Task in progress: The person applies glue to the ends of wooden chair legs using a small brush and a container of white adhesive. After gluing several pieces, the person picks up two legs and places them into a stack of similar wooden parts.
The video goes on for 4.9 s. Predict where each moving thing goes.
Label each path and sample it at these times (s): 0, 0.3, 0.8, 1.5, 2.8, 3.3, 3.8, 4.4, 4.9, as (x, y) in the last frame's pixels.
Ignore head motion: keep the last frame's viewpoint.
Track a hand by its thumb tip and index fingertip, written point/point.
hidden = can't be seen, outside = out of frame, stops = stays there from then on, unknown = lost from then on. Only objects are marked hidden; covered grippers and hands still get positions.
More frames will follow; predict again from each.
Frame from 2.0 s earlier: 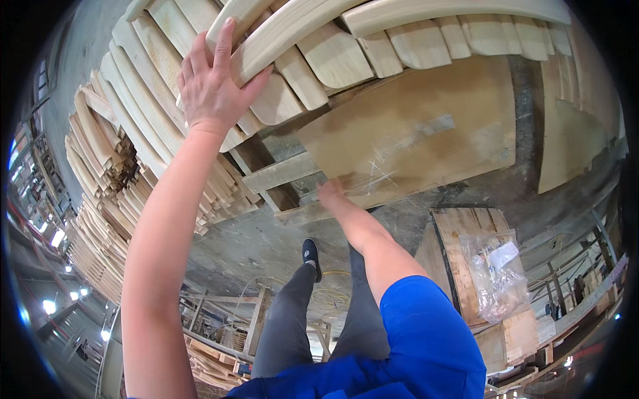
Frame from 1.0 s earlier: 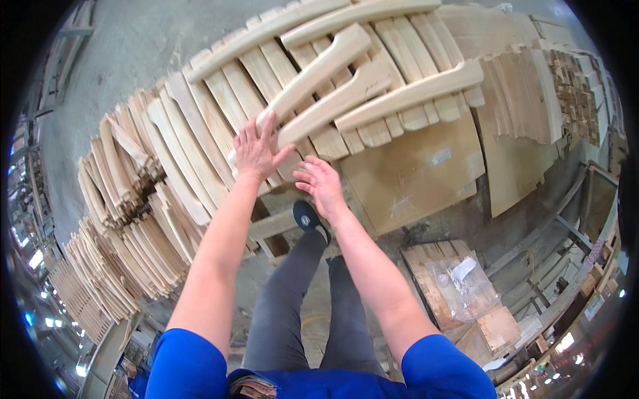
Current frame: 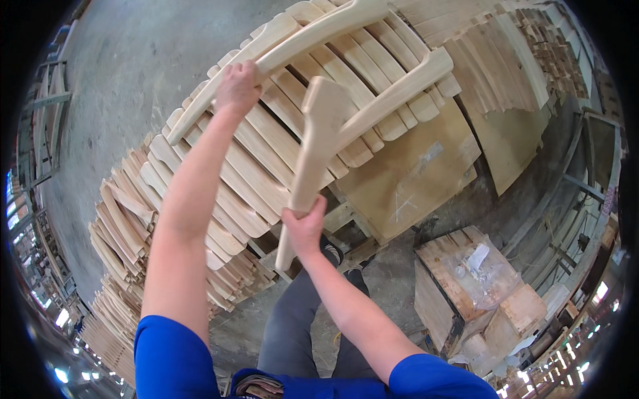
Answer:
pair of pale wooden chair legs: (300, 42) (272, 43) (279, 84) (257, 121) (267, 129) (285, 136) (306, 148) (301, 250) (300, 294)
pair of pale wooden chair legs: (312, 165) (396, 119) (363, 111) (367, 133) (392, 154) (396, 159) (412, 199) (404, 260) (354, 268)
left hand: (253, 85)/(249, 67) (205, 100)/(201, 78) (246, 163)/(232, 131) (266, 189)/(244, 178) (279, 201)/(253, 175) (298, 201)/(275, 185) (309, 202)/(301, 198) (325, 289)/(313, 269) (321, 314)/(305, 312)
right hand: (286, 204)/(309, 190) (363, 121)/(390, 126) (323, 127)/(377, 124) (343, 186)/(379, 164) (374, 197)/(366, 193) (387, 204)/(376, 194) (403, 233)/(389, 226) (404, 293)/(399, 281) (382, 288)/(391, 272)

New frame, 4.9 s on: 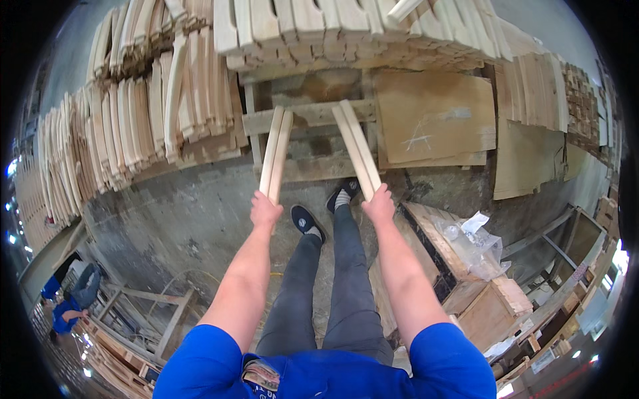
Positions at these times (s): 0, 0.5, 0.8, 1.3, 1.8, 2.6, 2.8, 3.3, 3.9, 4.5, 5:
pair of pale wooden chair legs: (276, 158) (271, 163) (269, 167) (256, 166) (272, 180) (179, 315) (152, 325) (129, 335) (143, 273) (168, 250) (127, 298)
pair of pale wooden chair legs: (357, 152) (356, 161) (360, 153) (340, 154) (318, 157) (226, 277) (150, 292) (104, 297) (125, 232) (156, 208) (122, 236)
left hand: (281, 205)/(262, 194) (277, 213)/(259, 204) (277, 216)/(259, 208) (266, 208)/(248, 198) (294, 212)/(270, 207) (187, 363)/(208, 347) (172, 371)/(183, 355) (154, 371)/(151, 351) (158, 278)/(156, 288) (178, 255)/(180, 262) (133, 309)/(140, 307)
right hand: (368, 204)/(386, 188) (360, 214)/(378, 204) (358, 207)/(377, 196) (353, 202)/(370, 188) (342, 215)/(361, 191) (291, 341)/(277, 323) (192, 356)/(202, 338) (106, 319)/(126, 314) (139, 234)/(128, 221) (168, 211)/(161, 198) (125, 246)/(121, 225)

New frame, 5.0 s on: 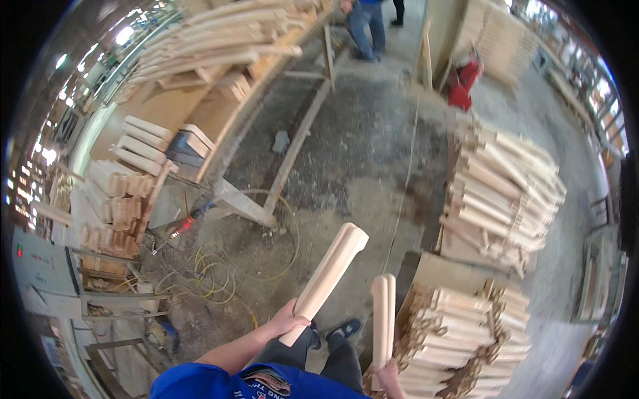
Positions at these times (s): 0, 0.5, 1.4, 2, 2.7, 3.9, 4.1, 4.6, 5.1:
pair of pale wooden chair legs: (326, 279) (178, 117) hidden hidden hidden hidden hidden hidden hidden
pair of pale wooden chair legs: (383, 327) (246, 114) hidden hidden hidden hidden hidden hidden hidden
left hand: (309, 320)/(304, 299) (214, 138)/(198, 141) (338, 277)/(347, 269) (336, 389)/(340, 384) outside outside outside/(268, 398) (268, 392)/(267, 389) (263, 392)/(263, 389)
right hand: (368, 367)/(386, 360) (287, 179)/(301, 155) (431, 379)/(430, 375) outside outside outside outside stops

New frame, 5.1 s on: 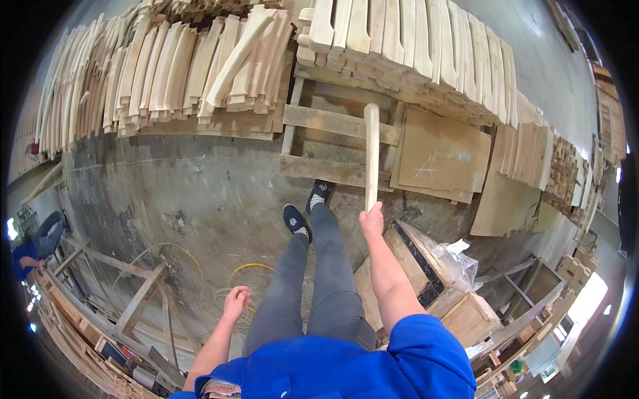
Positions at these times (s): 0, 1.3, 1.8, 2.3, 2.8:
single pale wooden chair leg: (371, 158) (169, 245) (216, 175) (209, 194) (174, 261)
left hand: (246, 289)/(249, 287) (211, 254)/(215, 221) (278, 293)/(264, 282) (277, 292)/(264, 284) (260, 280)/(251, 271)
right hand: (365, 210)/(376, 204) (282, 290)/(275, 261) (262, 184)/(258, 171) (254, 199)/(252, 189) (236, 265)/(237, 276)

